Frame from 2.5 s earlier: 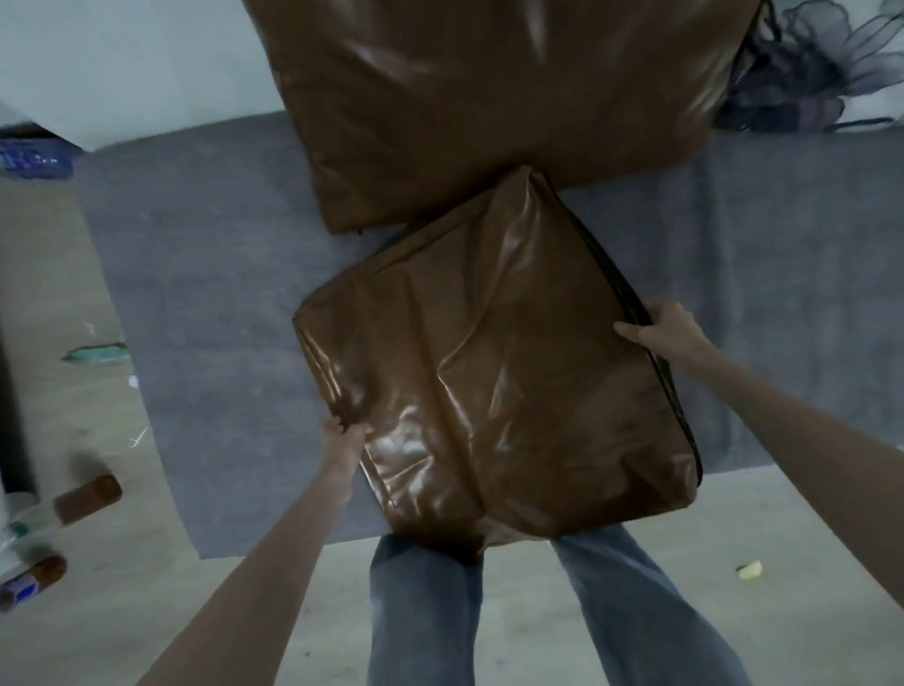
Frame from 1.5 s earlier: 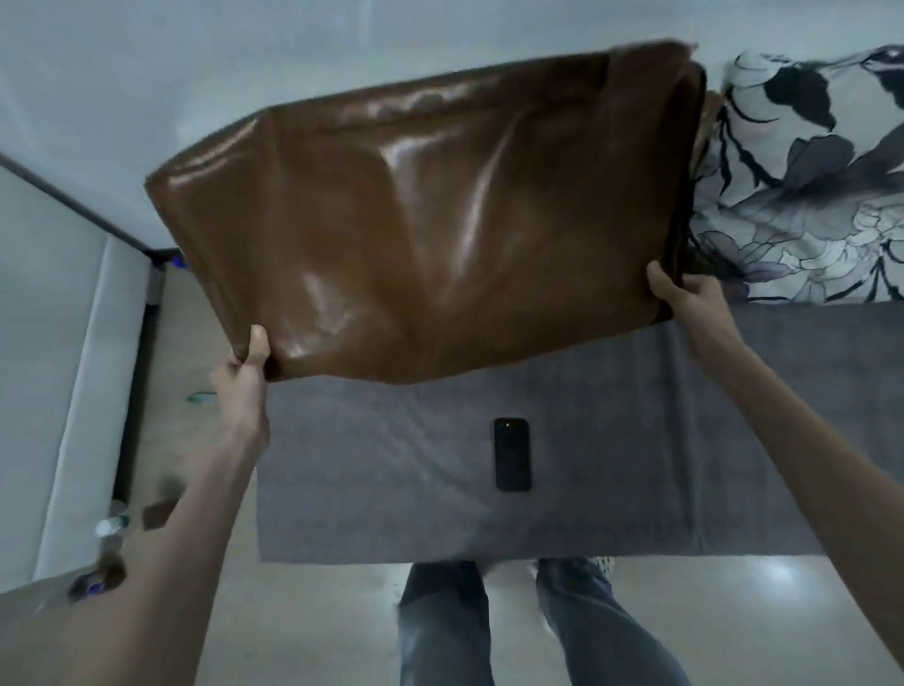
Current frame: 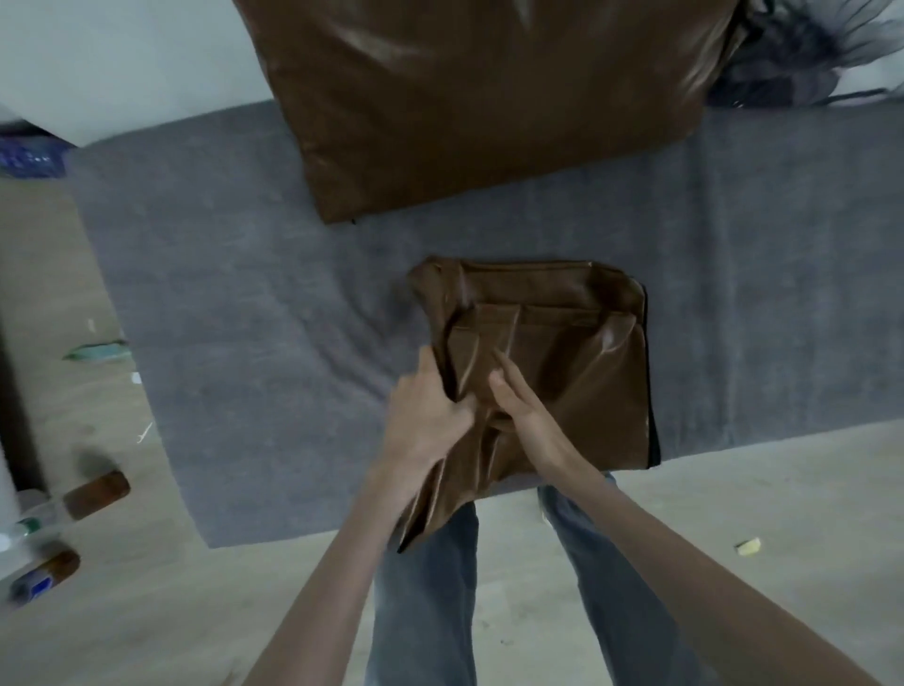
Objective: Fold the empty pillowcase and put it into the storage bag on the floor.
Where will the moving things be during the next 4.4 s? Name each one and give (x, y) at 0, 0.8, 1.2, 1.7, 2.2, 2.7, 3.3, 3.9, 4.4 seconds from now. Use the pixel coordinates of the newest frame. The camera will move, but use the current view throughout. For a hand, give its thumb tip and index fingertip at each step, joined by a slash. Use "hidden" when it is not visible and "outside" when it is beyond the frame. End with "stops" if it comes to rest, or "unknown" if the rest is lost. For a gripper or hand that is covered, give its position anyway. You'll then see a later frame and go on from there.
brown leather pillowcase: (534, 375) (618, 369) (664, 366) outside hidden hidden hidden hidden hidden
left hand: (474, 388)/(447, 362) (567, 371)/(537, 337) (615, 357)/(600, 365) outside unknown
right hand: (487, 370)/(489, 343) (646, 381)/(703, 376) (722, 355)/(732, 340) outside unknown

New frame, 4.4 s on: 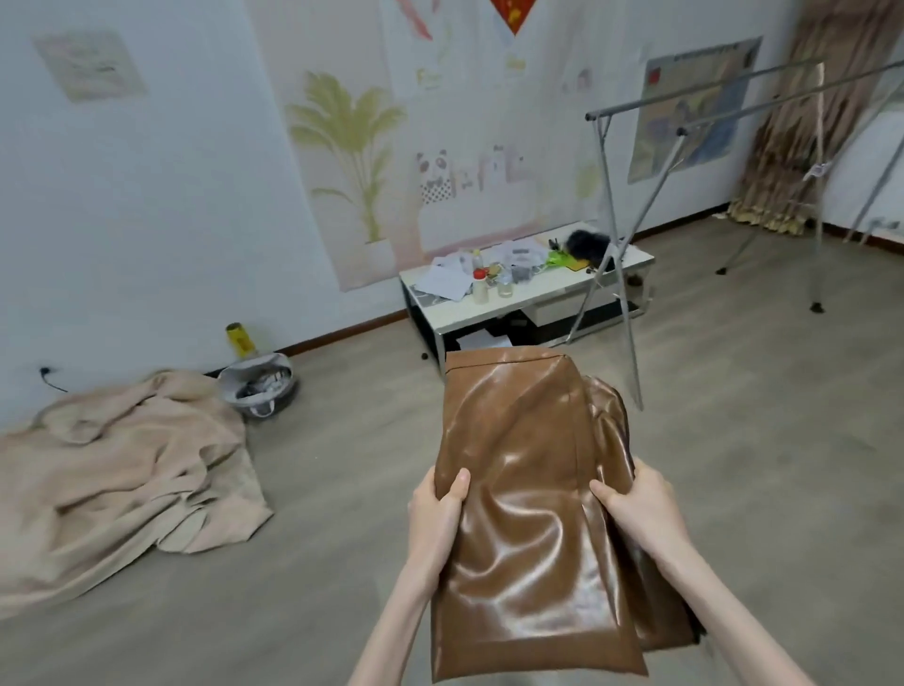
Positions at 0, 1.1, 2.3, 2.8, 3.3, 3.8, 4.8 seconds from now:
brown leather pillowcase: (544, 516) (385, 376) (309, 308) (266, 287) (241, 289) (229, 315) (262, 379)
left hand: (467, 471)/(471, 464) (329, 357)/(328, 357) (268, 301)/(268, 302) (229, 277)/(233, 286) (209, 284)/(217, 290) (201, 304)/(206, 312) (236, 377)/(236, 385)
right hand: (592, 484)/(597, 471) (407, 345)/(408, 339) (322, 288)/(322, 281) (276, 267)/(279, 263) (247, 269)/(254, 277) (240, 301)/(240, 302) (269, 363)/(275, 365)

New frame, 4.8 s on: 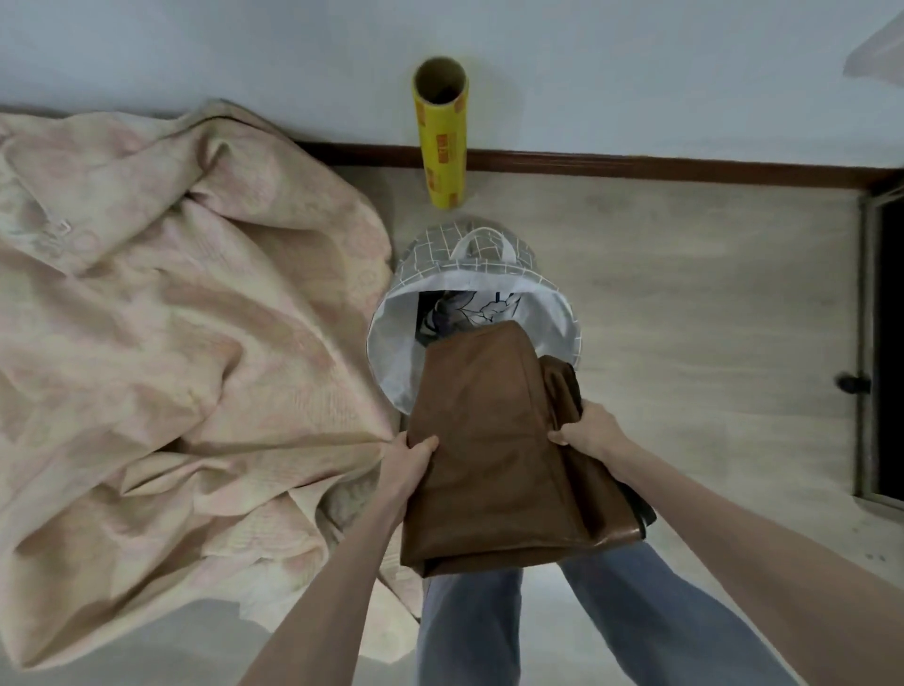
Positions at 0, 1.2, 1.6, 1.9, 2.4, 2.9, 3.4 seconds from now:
brown leather pillowcase: (506, 453) (471, 337) (472, 344) (471, 348) (480, 316) (502, 322) (509, 285)
grey checked fabric storage bag: (473, 314) (473, 314) (473, 314) (473, 314) (483, 314) (515, 297) (526, 263)
left hand: (436, 433)/(426, 433) (419, 305)/(407, 298) (415, 327)/(411, 311) (383, 369)/(352, 348) (373, 334)/(372, 337) (381, 302)/(372, 304) (376, 245)/(377, 264)
right hand: (549, 434)/(555, 415) (506, 310)/(518, 296) (539, 328)/(528, 318) (576, 340)/(594, 329) (599, 291)/(600, 290) (677, 254)/(668, 251) (702, 221)/(695, 217)

